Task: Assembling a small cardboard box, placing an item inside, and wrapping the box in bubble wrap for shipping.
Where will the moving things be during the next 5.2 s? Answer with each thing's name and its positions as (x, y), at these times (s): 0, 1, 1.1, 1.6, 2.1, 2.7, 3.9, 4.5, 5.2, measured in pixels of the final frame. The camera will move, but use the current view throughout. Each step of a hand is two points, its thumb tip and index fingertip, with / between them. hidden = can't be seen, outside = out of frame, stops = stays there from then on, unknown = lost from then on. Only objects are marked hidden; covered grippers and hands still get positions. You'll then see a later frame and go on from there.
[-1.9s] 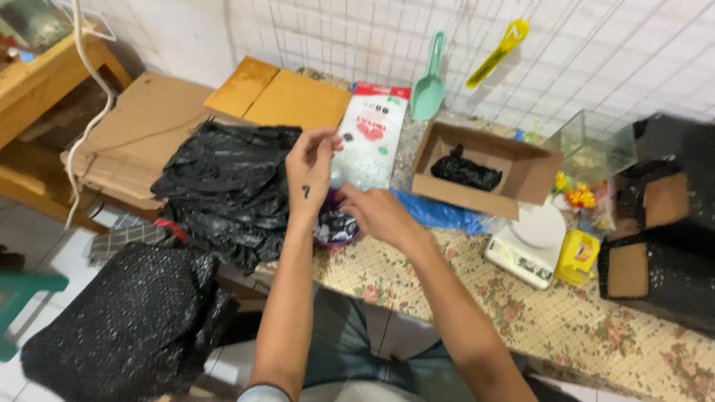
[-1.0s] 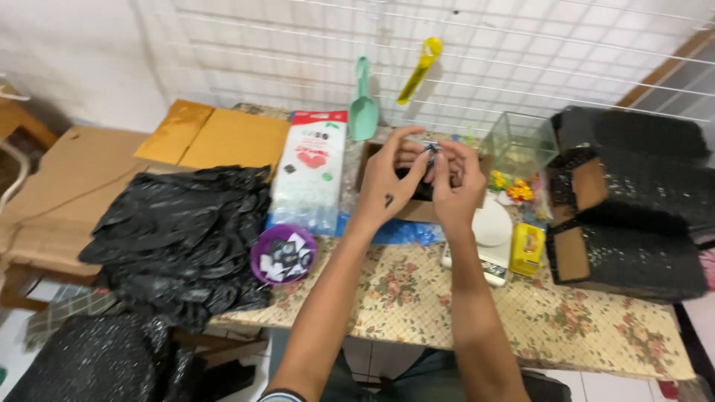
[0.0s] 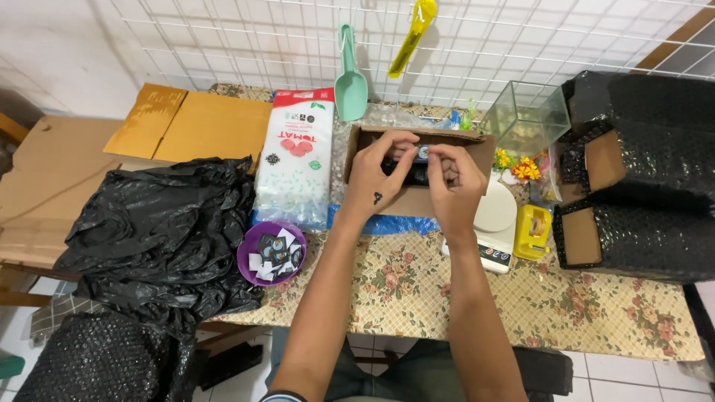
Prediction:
small cardboard box: (416, 173) (416, 173) (416, 173) (416, 173) (416, 173) (419, 165) (422, 159) (422, 150) (420, 151)
small round-logo sticker: (423, 152) (424, 155) (424, 155) (419, 168) (423, 174) (423, 174) (423, 174) hidden hidden
left hand: (418, 148)/(420, 140) (418, 153)/(422, 145) (417, 152)/(422, 144) (411, 158)/(412, 146) (409, 159)/(422, 152) (356, 141)/(370, 131) (414, 227)/(396, 129) (393, 150)/(398, 102) (419, 178)/(413, 140)
right hand: (435, 152)/(428, 150) (433, 155)/(431, 147) (431, 156)/(431, 148) (417, 169)/(414, 160) (447, 154)/(443, 149) (476, 154)/(487, 126) (479, 153)/(466, 150) (452, 158)/(492, 121) (450, 157)/(449, 144)

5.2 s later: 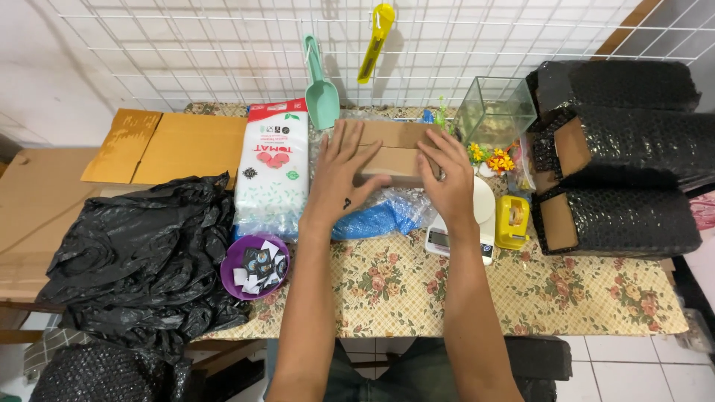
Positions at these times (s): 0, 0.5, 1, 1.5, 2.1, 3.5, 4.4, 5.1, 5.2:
left hand: (391, 179)/(382, 142) (391, 174)/(381, 140) (400, 176)/(397, 137) (400, 175)/(375, 133) (445, 191)/(456, 180) (534, 217)/(537, 203) (530, 226)/(536, 219) (523, 224)/(530, 219) (524, 224)/(530, 219)
right hand: (420, 155)/(418, 144) (411, 155)/(420, 134) (417, 152)/(425, 123) (418, 152)/(439, 128) (500, 177)/(504, 166) (530, 226)/(527, 232) (520, 243)/(535, 244) stops

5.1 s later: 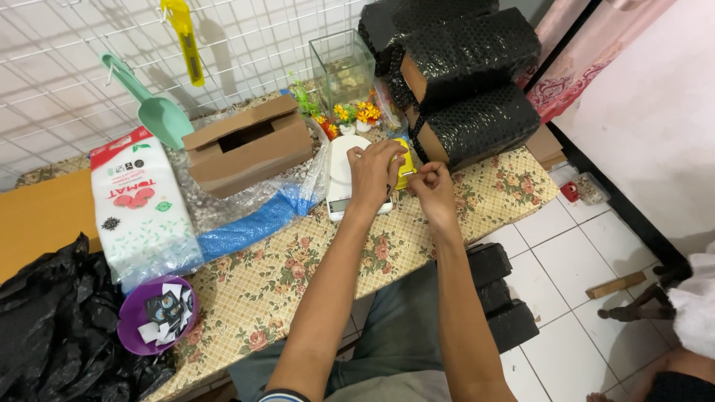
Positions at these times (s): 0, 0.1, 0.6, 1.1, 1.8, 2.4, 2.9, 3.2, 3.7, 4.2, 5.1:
left hand: (403, 160)/(407, 153) (403, 160)/(407, 153) (402, 159)/(405, 153) (386, 150)/(390, 137) (250, 165)/(234, 138) (233, 172)/(223, 148) (220, 139)/(226, 121) (233, 140)/(236, 128) (237, 134)/(231, 133) (230, 135)/(227, 127) (217, 139)/(219, 128)
right hand: (409, 179)/(420, 172) (411, 181)/(420, 173) (411, 181)/(416, 174) (406, 171)/(409, 162) (265, 154)/(256, 138) (256, 159)/(254, 155) (264, 147)/(261, 137) (265, 151)/(260, 140) (248, 118)/(244, 98) (239, 129)/(237, 129) (237, 140)/(245, 139)

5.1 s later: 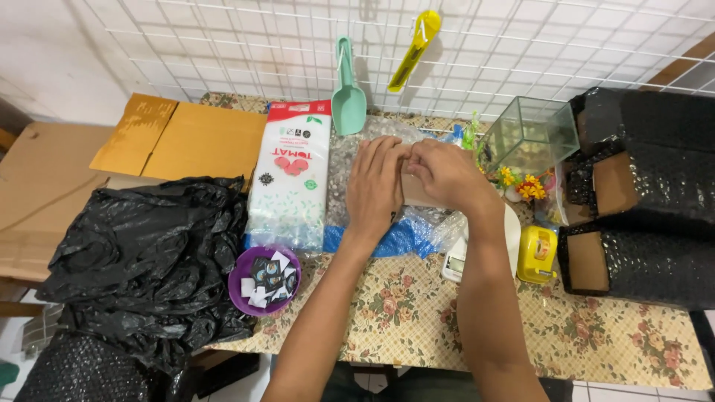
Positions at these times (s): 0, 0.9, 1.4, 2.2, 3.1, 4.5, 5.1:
left hand: (400, 162)/(407, 152) (399, 161)/(402, 153) (403, 174)/(409, 149) (399, 173)/(408, 143) (403, 171)/(409, 157) (409, 202)/(407, 173) (411, 205)/(409, 166)
right hand: (411, 167)/(417, 168) (411, 171)/(416, 172) (413, 172)/(418, 170) (420, 165)/(424, 157) (426, 149)/(435, 131) (415, 157)/(425, 141) (420, 165)/(424, 141)

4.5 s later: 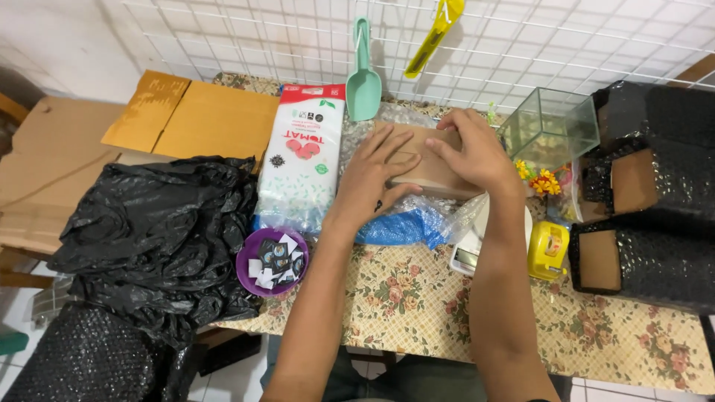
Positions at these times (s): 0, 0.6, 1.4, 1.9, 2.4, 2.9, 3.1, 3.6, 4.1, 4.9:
small cardboard box: (430, 160) (428, 160) (431, 155) (442, 148) (443, 149) (441, 142) (442, 135) stops
black bubble wrap sheet: (95, 357) (95, 357) (95, 357) (95, 357) (95, 357) (95, 357) (95, 357) (95, 357) (95, 357) outside
left hand: (421, 189)/(421, 160) (424, 193)/(423, 153) (419, 190)/(418, 157) (415, 166)/(418, 152) (411, 164)/(414, 147) (398, 159)/(411, 143) (358, 157)/(366, 139) (247, 285)/(257, 268) (26, 396)/(29, 382) outside
right hand: (430, 145)/(441, 129) (435, 153)/(441, 128) (427, 153)/(440, 126) (428, 147)/(435, 123) (424, 153)/(433, 122) (427, 123)/(420, 120) (368, 155)/(351, 157) (255, 263)/(251, 259) (57, 401)/outside (123, 395)/(120, 384)

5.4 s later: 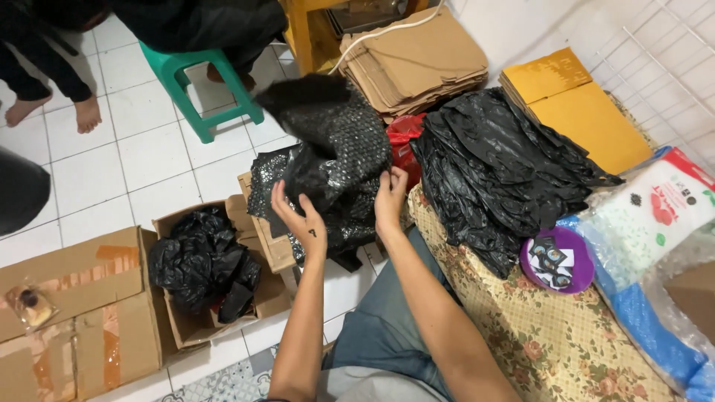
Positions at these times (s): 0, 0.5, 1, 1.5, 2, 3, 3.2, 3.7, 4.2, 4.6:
black bubble wrap sheet: (333, 145) (353, 159) (353, 151) (357, 162) (362, 147) (311, 117) (424, 136) outside outside outside
left hand: (300, 196)/(281, 181) (334, 196)/(340, 180) (328, 212)/(328, 195) (332, 199)/(324, 181) (266, 196)/(264, 188) (329, 153)/(333, 135) (414, 134)/(422, 121) (688, 227)/(691, 203) outside outside
right hand: (385, 171)/(391, 167) (371, 182)/(382, 174) (384, 188)/(380, 168) (379, 182)/(386, 157) (376, 170)/(380, 147) (375, 174)/(379, 172) (563, 198)/(542, 166) outside outside outside

